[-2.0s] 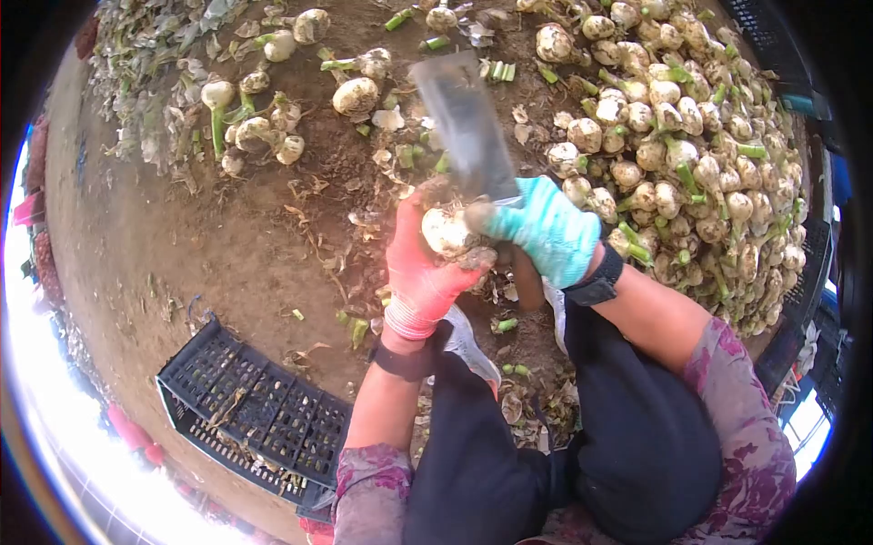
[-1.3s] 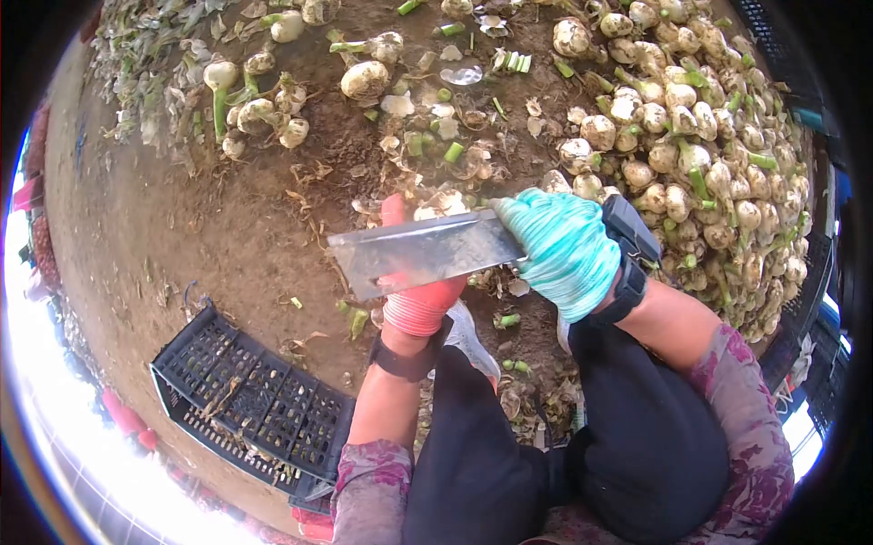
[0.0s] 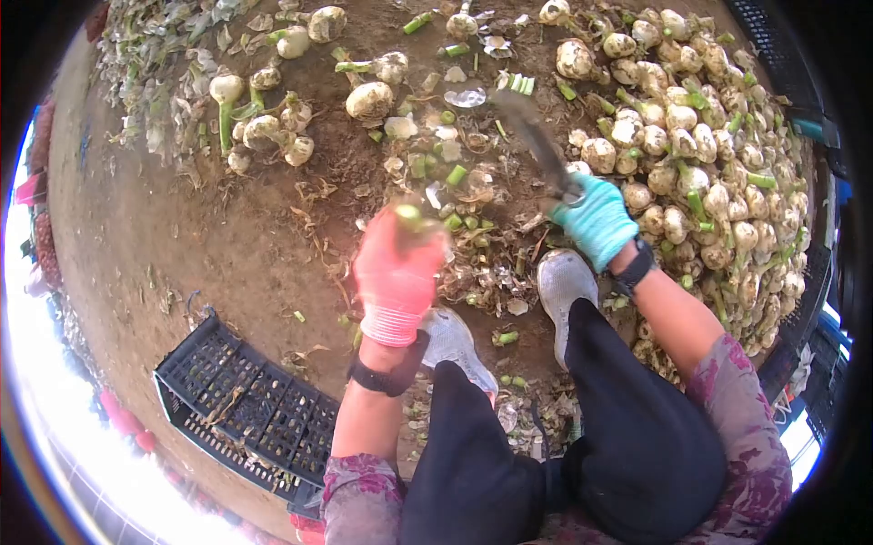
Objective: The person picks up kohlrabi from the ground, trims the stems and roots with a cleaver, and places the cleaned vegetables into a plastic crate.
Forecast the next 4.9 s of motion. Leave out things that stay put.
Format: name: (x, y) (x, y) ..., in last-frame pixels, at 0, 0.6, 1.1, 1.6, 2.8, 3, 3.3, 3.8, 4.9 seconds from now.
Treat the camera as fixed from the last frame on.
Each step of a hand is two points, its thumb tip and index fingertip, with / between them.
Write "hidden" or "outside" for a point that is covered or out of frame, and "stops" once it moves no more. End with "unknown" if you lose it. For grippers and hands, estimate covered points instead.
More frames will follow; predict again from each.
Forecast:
steel cleaver: (535, 140) (555, 116) (455, 274) (470, 290) (522, 139) (514, 126) (533, 108) (424, 252) (485, 159)
large dirty bulb with dry stem: (370, 101) (368, 106) (475, 218) (477, 242) (395, 262) (632, 179) hidden hidden hidden
small dirty white bulb: (297, 150) (297, 150) (297, 150) (297, 150) (297, 150) (297, 150) (286, 147) (421, 215) (443, 261)
left hand: (448, 241)/(426, 204) (373, 134)/(361, 94) (453, 233)/(452, 190) (477, 243)/(476, 215) (423, 245)/(404, 211) (452, 223)/(438, 157) (290, 165)/(287, 143) (408, 246)/(393, 207) (457, 280)/(449, 235)
right hand: (544, 208)/(551, 192) (550, 188)/(561, 175) (547, 258)/(536, 234) (529, 265)/(519, 233) (527, 202)/(539, 190) (529, 197)/(529, 175) (525, 191)/(531, 181) (508, 251)/(504, 231) (508, 232)/(517, 215)

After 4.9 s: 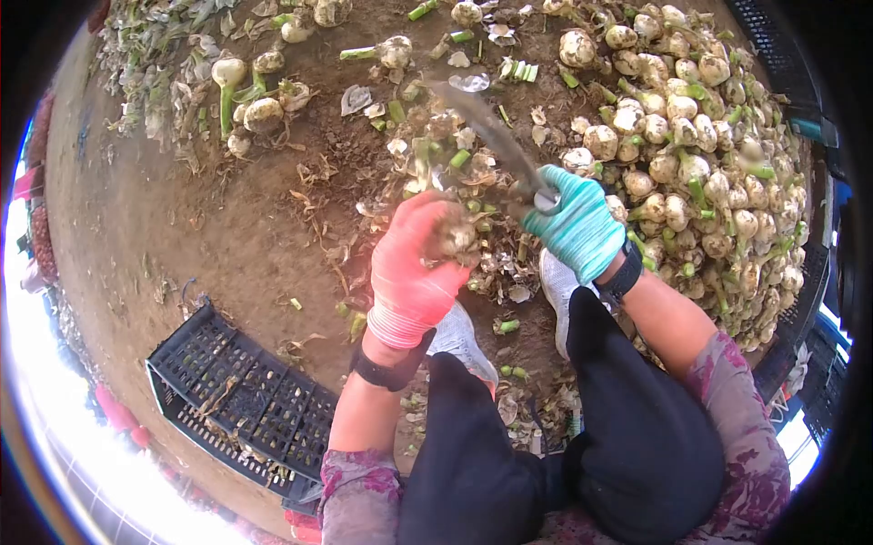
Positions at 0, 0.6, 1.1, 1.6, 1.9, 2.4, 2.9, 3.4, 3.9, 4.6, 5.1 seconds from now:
steel cleaver: (491, 136) (491, 102) (536, 89) (484, 182) (453, 258) (444, 276) (542, 105) (437, 240) (485, 167) (468, 139) (443, 161)
small dirty white bulb: (449, 237) (624, 149) hidden hidden hidden hidden hidden hidden hidden hidden hidden
large dirty bulb with green stalk: (263, 116) (263, 116) (256, 116) (409, 206) (458, 219) (451, 225) (468, 235) (433, 213) (450, 260) (450, 243) (436, 245)
left hand: (462, 256)/(455, 209) (559, 249)/(526, 108) (269, 125)/(258, 96) (425, 222)/(411, 191) (413, 213)/(450, 202) (417, 226)/(442, 205) (490, 248)/(464, 205) (459, 246)/(425, 192) (415, 233)/(443, 214) (432, 251)/(428, 187) (423, 249)/(417, 186)
right hand: (514, 209)/(523, 193) (536, 196)/(535, 176) (538, 163)/(544, 151) (519, 225)/(520, 200) (538, 264)/(526, 233) (528, 266)/(519, 240) (529, 194)/(532, 188) (520, 254)/(512, 221) (528, 204)/(532, 193) (503, 218)/(505, 186) (513, 187)/(505, 164)

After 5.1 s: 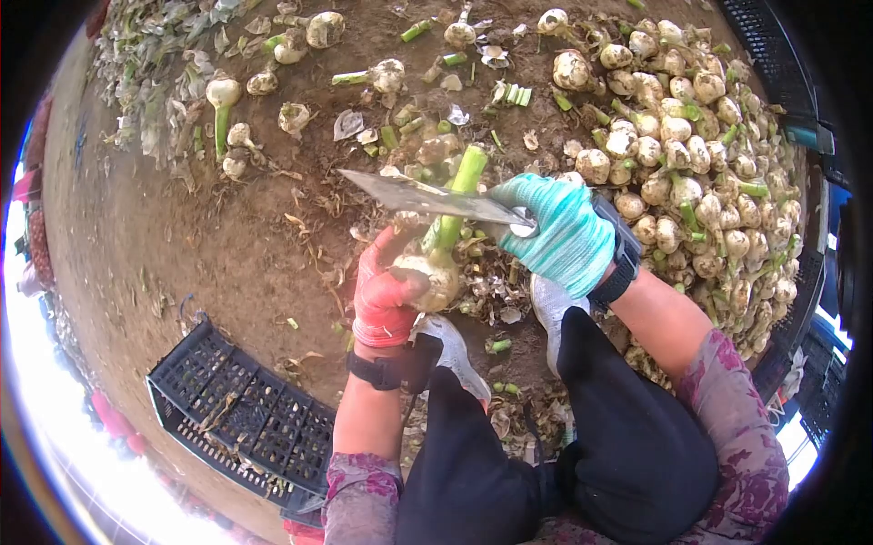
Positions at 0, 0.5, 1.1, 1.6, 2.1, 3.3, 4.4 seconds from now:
steel cleaver: (434, 199) (521, 129) (557, 101) (559, 142) (573, 174) (440, 316) (491, 215)
large dirty bulb with green stalk: (427, 279) (758, 122) hidden hidden hidden hidden hidden
smooth white bulb with long green stalk: (222, 91) (222, 91) (222, 91) (335, 149) stops
small bulb with green stem: (233, 165) (233, 165) (232, 162) (372, 158) (375, 176) stops
small bulb with dry stem: (239, 135) (239, 135) (239, 135) (353, 244) (355, 276) (447, 276) (477, 297)
left hand: (414, 287)/(408, 221) (403, 174)/(392, 120) (259, 143)/(220, 142) (371, 255)/(344, 234) (322, 292)/(348, 286) (400, 295)/(404, 251) (455, 283)/(458, 263)
right hand: (501, 225)/(494, 201) (525, 210)/(525, 197) (548, 171)/(555, 167) (547, 223)/(553, 217) (557, 257)/(557, 253) (521, 308)/(515, 284) (504, 294)/(502, 258)

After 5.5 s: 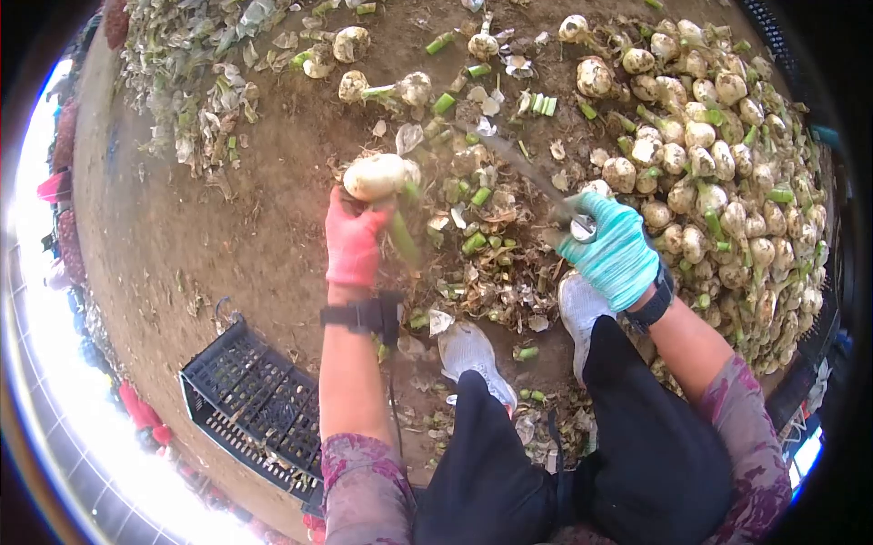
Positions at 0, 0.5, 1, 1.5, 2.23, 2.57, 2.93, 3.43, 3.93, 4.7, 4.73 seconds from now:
steel cleaver: (525, 169) (451, 321) (579, 164) (506, 207) (600, 151) (559, 152) (458, 298) (556, 164) (498, 227) (592, 122) (591, 121)
smooth white bulb with long green stalk: (375, 177) (455, 270) (482, 288) (494, 302) (810, 248) (797, 173) (771, 104) stops
small bulb with green stem: (406, 174) (406, 174) (406, 174) (406, 174) (406, 174) (398, 194) (484, 254) (488, 279) (462, 270) hidden hidden
left hand: (391, 201)/(365, 175) (416, 279)/(452, 249) (440, 258)/(501, 271) (492, 288)/(495, 260) (480, 205)/(471, 150) (409, 212)/(393, 191) (470, 266)/(459, 218) (525, 299)/(489, 239) (471, 258)/(469, 241) (414, 113)/(404, 71) (414, 112)/(403, 74)
right hand: (550, 239)/(560, 215) (539, 318)/(530, 288) (560, 245)/(563, 235) (529, 295)/(530, 261) (583, 224)/(588, 211) (565, 231)/(572, 214) (550, 291)/(540, 267) (538, 255)/(540, 241) (524, 271)/(529, 236) (585, 193)/(588, 177) (584, 192)/(587, 175)

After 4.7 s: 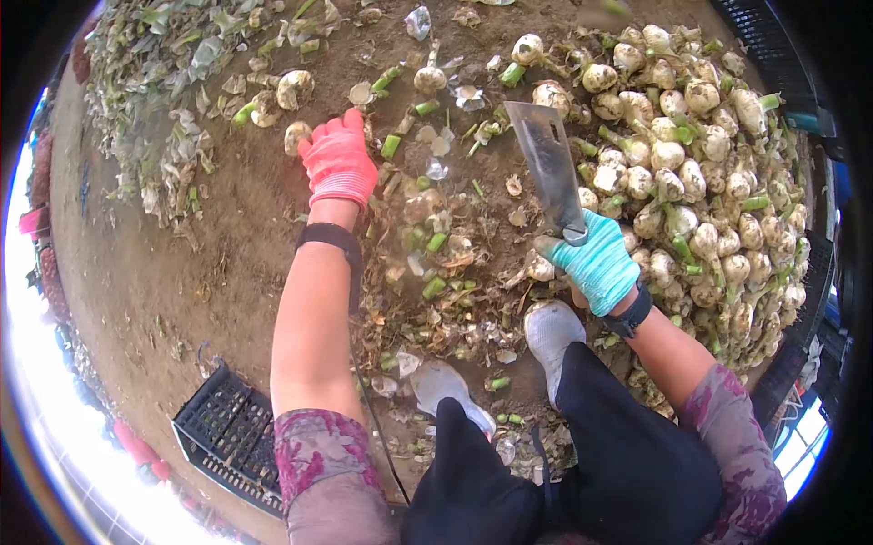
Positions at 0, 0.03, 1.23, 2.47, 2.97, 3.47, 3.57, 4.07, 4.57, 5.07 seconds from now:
steel cleaver: (546, 163) (544, 162) (518, 200) (533, 124) (392, 251) (427, 219) (457, 184) (452, 164) (447, 206) (546, 117)
muddy bulb with roots: (297, 138) (297, 138) (297, 138) (302, 131) (403, 219) (410, 289) (397, 280) (412, 274) (376, 273) hidden
dirty bulb with pale green stem: (352, 134) (354, 134) (450, 295) hidden hidden hidden hidden hidden hidden hidden
left hand: (362, 160)/(349, 117) (362, 160)/(347, 120) (473, 335)/(443, 265) (328, 135)/(283, 148) (433, 249)/(427, 219) (445, 298)/(414, 253) (443, 301)/(401, 249) (391, 289)/(377, 239) (390, 271)/(382, 253) (305, 165)/(278, 133)
right hand: (539, 243)/(543, 221) (537, 242)/(542, 220) (499, 293)/(499, 283) (524, 210)/(535, 193) (485, 248)/(469, 219) (489, 240)/(493, 231) (485, 234)/(496, 222) (432, 296)/(444, 263) (498, 238)/(505, 219) (534, 187)/(542, 182)

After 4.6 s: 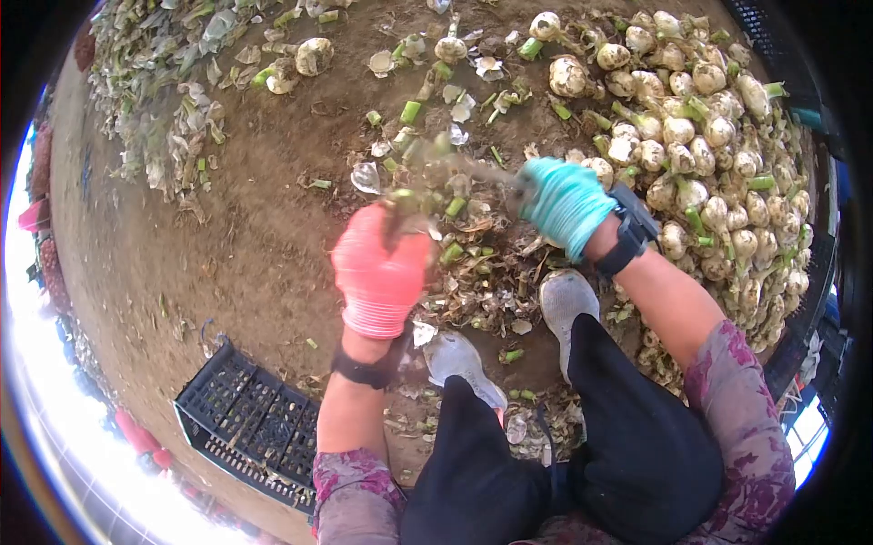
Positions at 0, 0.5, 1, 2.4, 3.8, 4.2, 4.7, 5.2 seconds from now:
steel cleaver: (471, 166) (566, 85) (509, 9) (462, 274) (492, 242) (539, 203) (544, 192) (454, 340)
white bulb with bright green stalk: (281, 78) (281, 78) (281, 63) (398, 280) (475, 325) (418, 306) hidden hidden
round mud-streaked bulb: (314, 56) (314, 56) (316, 52) hidden (434, 269) (434, 269) (440, 257) (466, 292)
left hand: (417, 224)/(409, 206) (329, 120)/(302, 90) (326, 73)/(295, 43) (419, 303)/(379, 263) (460, 312)/(456, 278) (442, 300)/(405, 256) (419, 272)/(436, 230) (426, 313)/(449, 263)
right hand: (521, 198)/(528, 180) (556, 149)/(562, 147) (505, 65)/(513, 65) (514, 306)/(514, 275) (509, 327)/(512, 286) (547, 272)/(559, 258) (548, 276)/(559, 254) (537, 329)/(530, 307)

